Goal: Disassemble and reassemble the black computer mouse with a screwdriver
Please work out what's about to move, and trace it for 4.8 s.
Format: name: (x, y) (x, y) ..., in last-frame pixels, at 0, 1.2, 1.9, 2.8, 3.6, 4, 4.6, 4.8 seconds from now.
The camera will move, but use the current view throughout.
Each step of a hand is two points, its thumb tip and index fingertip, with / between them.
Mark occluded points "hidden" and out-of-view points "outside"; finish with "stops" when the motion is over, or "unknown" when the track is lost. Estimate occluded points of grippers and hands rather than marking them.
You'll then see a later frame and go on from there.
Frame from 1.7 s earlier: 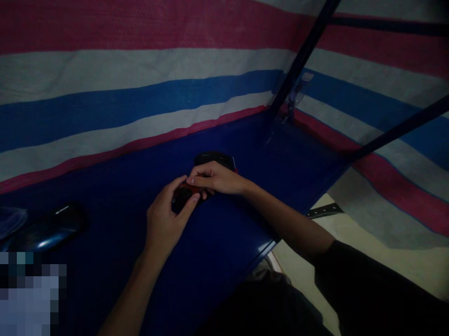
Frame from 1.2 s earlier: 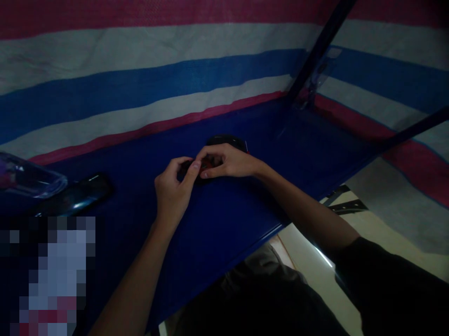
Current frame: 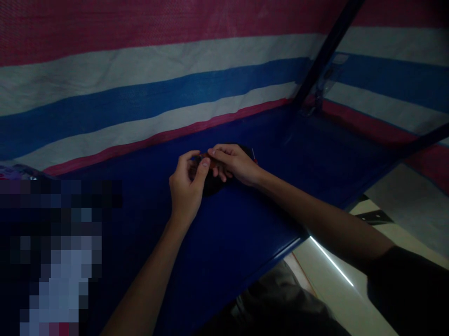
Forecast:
green and orange mouse circuit board: (203, 161) (203, 164) (206, 167) (204, 161) (204, 160) (207, 160) (209, 155) (208, 161)
left hand: (207, 161)/(200, 155) (202, 161)/(198, 168) (194, 156)/(197, 178) (192, 156)/(197, 174) (196, 158)/(196, 155) (205, 162)/(202, 173) (201, 161)/(191, 153) (205, 164)/(201, 160)
right hand: (205, 151)/(210, 162) (204, 169)/(203, 162) (209, 171)/(197, 156) (212, 165)/(203, 155) (208, 162)/(214, 169) (208, 163)/(203, 155) (208, 163)/(209, 166) (207, 170)/(217, 173)

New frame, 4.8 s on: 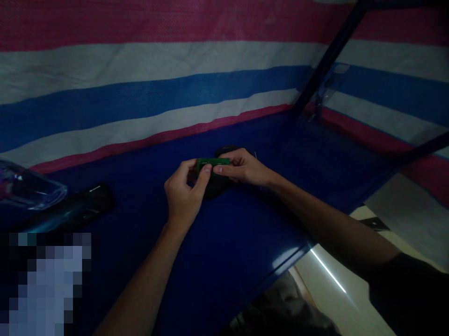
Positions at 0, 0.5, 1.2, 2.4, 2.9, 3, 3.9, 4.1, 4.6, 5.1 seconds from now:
green and orange mouse circuit board: (212, 163) (205, 162) (205, 165) (210, 161) (210, 161) (210, 161) (224, 160) (227, 168) (216, 166) (213, 171)
left hand: (208, 166)/(204, 162) (193, 160)/(197, 174) (213, 168)/(206, 162) unknown
right hand: (212, 172)/(221, 176) (214, 167)/(207, 163) (212, 163)/(208, 163) (216, 162)/(215, 161) (216, 161)/(216, 161) (216, 161)/(216, 161) (222, 145)/(230, 161) (220, 150)/(228, 165) (219, 159)/(218, 158) (217, 156)/(223, 166)

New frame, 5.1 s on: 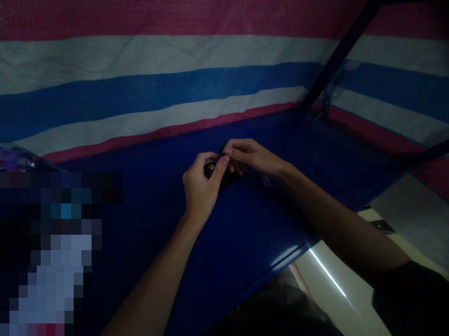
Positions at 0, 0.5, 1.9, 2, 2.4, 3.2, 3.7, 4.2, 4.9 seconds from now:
green and orange mouse circuit board: (217, 164) (221, 162) (225, 160) (225, 160) (227, 166) (223, 152) (220, 160) (211, 159) (225, 156)
left hand: (226, 159)/(220, 158) (227, 164)/(222, 150) (232, 165)/(221, 150) (232, 163)/(221, 153) (224, 158)/(220, 170) (227, 159)/(214, 144) (215, 149)/(216, 162) (202, 152)/(203, 153) (224, 158)/(221, 151)
right hand: (222, 149)/(227, 160) (222, 148)/(223, 151) (222, 141)/(233, 156) (223, 141)/(227, 153) (220, 149)/(231, 164) (224, 145)/(227, 151) (222, 150)/(222, 154) (217, 164)/(214, 152) (229, 135)/(225, 148)

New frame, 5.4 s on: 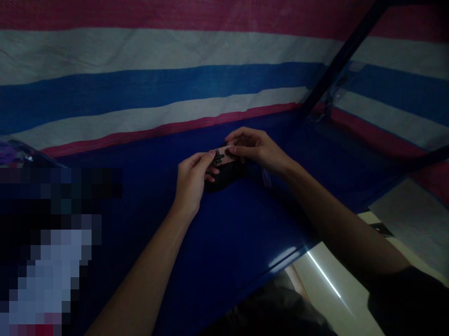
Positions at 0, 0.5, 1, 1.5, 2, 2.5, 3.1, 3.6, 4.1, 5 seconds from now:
green and orange mouse circuit board: (224, 156) (224, 160) (229, 154) (232, 155) (231, 154) (230, 155) (218, 157) (226, 165) (232, 171) (230, 174)
left hand: (216, 150)/(218, 157) (213, 152)/(216, 165) (206, 169)/(208, 155) (205, 178)/(213, 163) (203, 172)/(212, 161) (229, 155)/(228, 149) (218, 162)/(220, 154) (200, 149)/(206, 151) (212, 163)/(216, 160) (180, 152)/(179, 145)
right hand: (228, 150)/(226, 142) (220, 169)/(217, 155) (222, 160)/(221, 152) (229, 162)/(225, 157) (225, 159)/(223, 153) (225, 143)/(232, 146) (226, 165)/(216, 152) (237, 169)/(231, 160) (242, 174)/(236, 167) (235, 156)/(230, 140)

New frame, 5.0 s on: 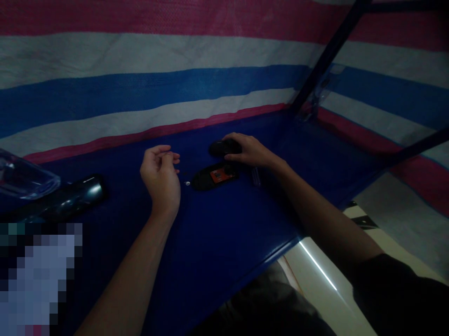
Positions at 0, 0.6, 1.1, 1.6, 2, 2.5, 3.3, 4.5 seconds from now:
black mouse top shell: (224, 147) (214, 173) (217, 171) (215, 169) (214, 169) (212, 164) (208, 168) (208, 172)
left hand: (169, 154)/(169, 148) (165, 149)/(170, 147) (170, 149)/(175, 147) (193, 151)/(195, 149) (200, 153)/(201, 160) (202, 150)/(205, 158) (198, 152)/(201, 156) (199, 152)/(202, 156)
right hand: (226, 157)/(221, 141) (220, 187)/(202, 168) (225, 183)/(209, 164) (221, 185)/(205, 163) (215, 183)/(200, 159) (214, 142)/(212, 147) (212, 142)/(210, 155) (210, 143)/(208, 156)

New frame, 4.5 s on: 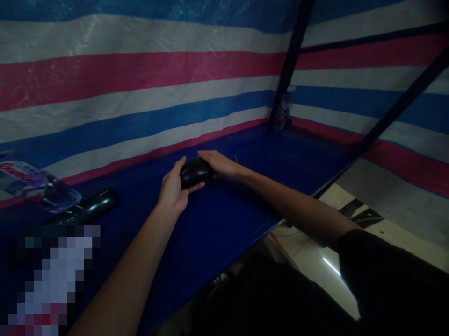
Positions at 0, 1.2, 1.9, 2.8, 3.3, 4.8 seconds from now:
left hand: (188, 157)/(191, 162) (186, 158)/(192, 163) (176, 162)/(184, 163) (186, 160)/(194, 161) (177, 161)/(185, 163) (182, 159)/(187, 160)

